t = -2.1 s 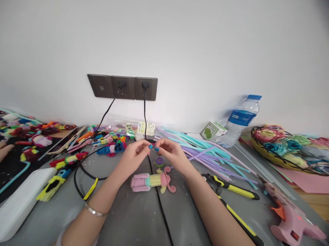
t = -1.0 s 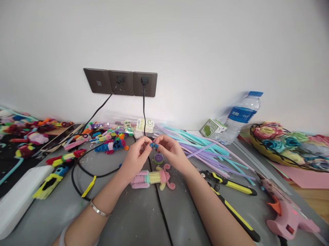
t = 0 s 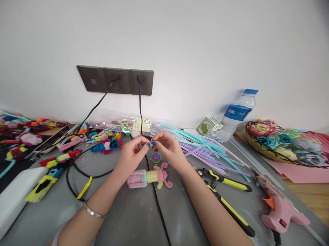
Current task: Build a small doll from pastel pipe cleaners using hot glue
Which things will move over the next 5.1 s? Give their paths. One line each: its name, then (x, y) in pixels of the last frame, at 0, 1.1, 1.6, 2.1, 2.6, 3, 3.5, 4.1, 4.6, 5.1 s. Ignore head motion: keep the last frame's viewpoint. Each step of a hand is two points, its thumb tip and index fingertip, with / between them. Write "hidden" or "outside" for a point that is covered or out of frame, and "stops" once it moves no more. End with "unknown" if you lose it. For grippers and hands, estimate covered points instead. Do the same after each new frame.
tiny pipe cleaner piece: (151, 142) (149, 142) (150, 143) (148, 144) (148, 142) (149, 144) (147, 143) (148, 143) (149, 144) (146, 147)
left hand: (148, 144)/(150, 147) (147, 145)/(148, 147) (147, 145)/(149, 146) (146, 146)/(147, 150) (147, 144)/(148, 147) (146, 146)/(147, 148) (147, 144)/(147, 147) (146, 143)/(147, 146) (148, 145)/(148, 148) (145, 148)/(139, 156)
right hand: (153, 141)/(153, 141) (153, 144)/(149, 143) (153, 143)/(151, 144) (153, 146)/(150, 147) (152, 144)/(150, 145) (153, 147)/(151, 148) (151, 143)/(151, 143) (151, 144)/(151, 145) (152, 145)/(150, 146) (153, 142)/(154, 143)

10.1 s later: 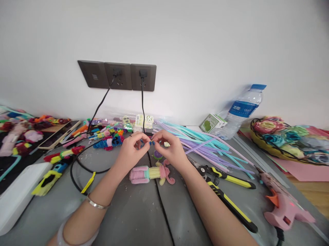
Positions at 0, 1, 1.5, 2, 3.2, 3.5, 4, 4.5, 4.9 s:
right hand: (156, 142)/(154, 144) (156, 138)/(153, 139) (155, 141)/(153, 142) (155, 141)/(153, 143) (155, 143)/(154, 144) (155, 144)/(153, 144) (157, 136)/(154, 138) (182, 142)/(179, 142) (220, 194)/(214, 171)

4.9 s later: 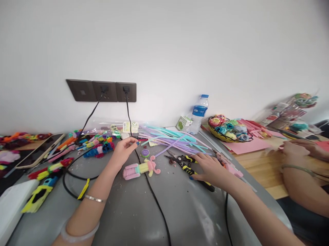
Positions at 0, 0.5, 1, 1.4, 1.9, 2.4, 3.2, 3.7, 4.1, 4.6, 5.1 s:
tiny pipe cleaner piece: (138, 141) (138, 140) (139, 141) (145, 145) (151, 149) (153, 150) (145, 153) (146, 150) (153, 159) (149, 156) (141, 146)
black and yellow pliers: (187, 165) (206, 160) (160, 161) (164, 169) (171, 176) (178, 182) (181, 181) (177, 177) (175, 175) (174, 174) (190, 170)
left hand: (138, 144)/(138, 144) (138, 143)/(137, 143) (141, 141)/(140, 143) (147, 146)/(146, 147) (154, 151)/(151, 153) (152, 152)/(152, 154) (141, 155)/(145, 157) (146, 151)/(144, 156) (154, 161)/(152, 170) (151, 159)/(147, 163) (145, 148)/(140, 149)
right hand: (193, 175)/(189, 159) (207, 168)/(203, 163) (156, 168)/(158, 163) (166, 182)/(165, 173) (172, 189)/(171, 179) (181, 196)/(179, 185) (187, 195)/(182, 180) (183, 188)/(179, 173) (183, 185)/(177, 170) (182, 186)/(176, 170) (191, 177)/(194, 173)

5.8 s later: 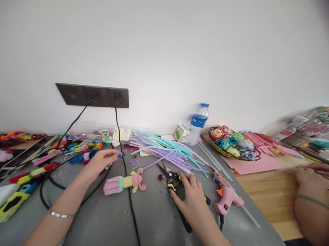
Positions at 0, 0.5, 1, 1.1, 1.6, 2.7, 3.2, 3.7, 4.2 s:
tiny pipe cleaner piece: (122, 154) (125, 156) (129, 159) (129, 159) (133, 159) (137, 164) (137, 171) (136, 172) (142, 174)
pink hot glue gun: (227, 193) (227, 192) (249, 205) (261, 211) (174, 195) (170, 199) (170, 201) (184, 198) (242, 214)
left hand: (123, 156)/(121, 156) (127, 159)/(124, 162) (130, 162)/(130, 165) (131, 161)/(130, 166) (133, 163)/(133, 165) (134, 167)/(137, 167) (137, 175)/(136, 175) (136, 176)/(136, 177) (140, 178)/(141, 181)
right hand: (175, 187)/(177, 172) (221, 197)/(227, 212) (240, 210)/(236, 216) (238, 217)/(238, 216) (171, 210)/(161, 210) (168, 214)/(163, 221) (167, 215)/(164, 222) (181, 217)/(177, 219) (238, 218)/(221, 211)

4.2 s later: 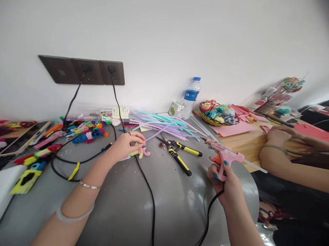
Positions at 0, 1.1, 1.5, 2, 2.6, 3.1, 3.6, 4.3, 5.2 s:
pink hot glue gun: (225, 156) (219, 154) (218, 154) (218, 153) (219, 153) (220, 154) (223, 155) (182, 154) (180, 154)
pastel pipe cleaner doll: (134, 152) (134, 152) (134, 152) (134, 152) (134, 152) (133, 151) (137, 143) stops
left hand: (145, 145)/(145, 148) (142, 151)/(150, 155) (141, 151)/(150, 155) (141, 151)/(149, 155) (133, 139)/(133, 142) (136, 152)/(132, 152) (139, 146)/(136, 144) stops
right hand: (222, 158)/(210, 159) (217, 159)/(205, 160) (217, 159)/(205, 160) (217, 159)/(205, 160) (217, 159)/(208, 162) (217, 159)/(206, 159) (219, 160)/(208, 159) (181, 164)/(169, 163) (181, 165)/(169, 164)

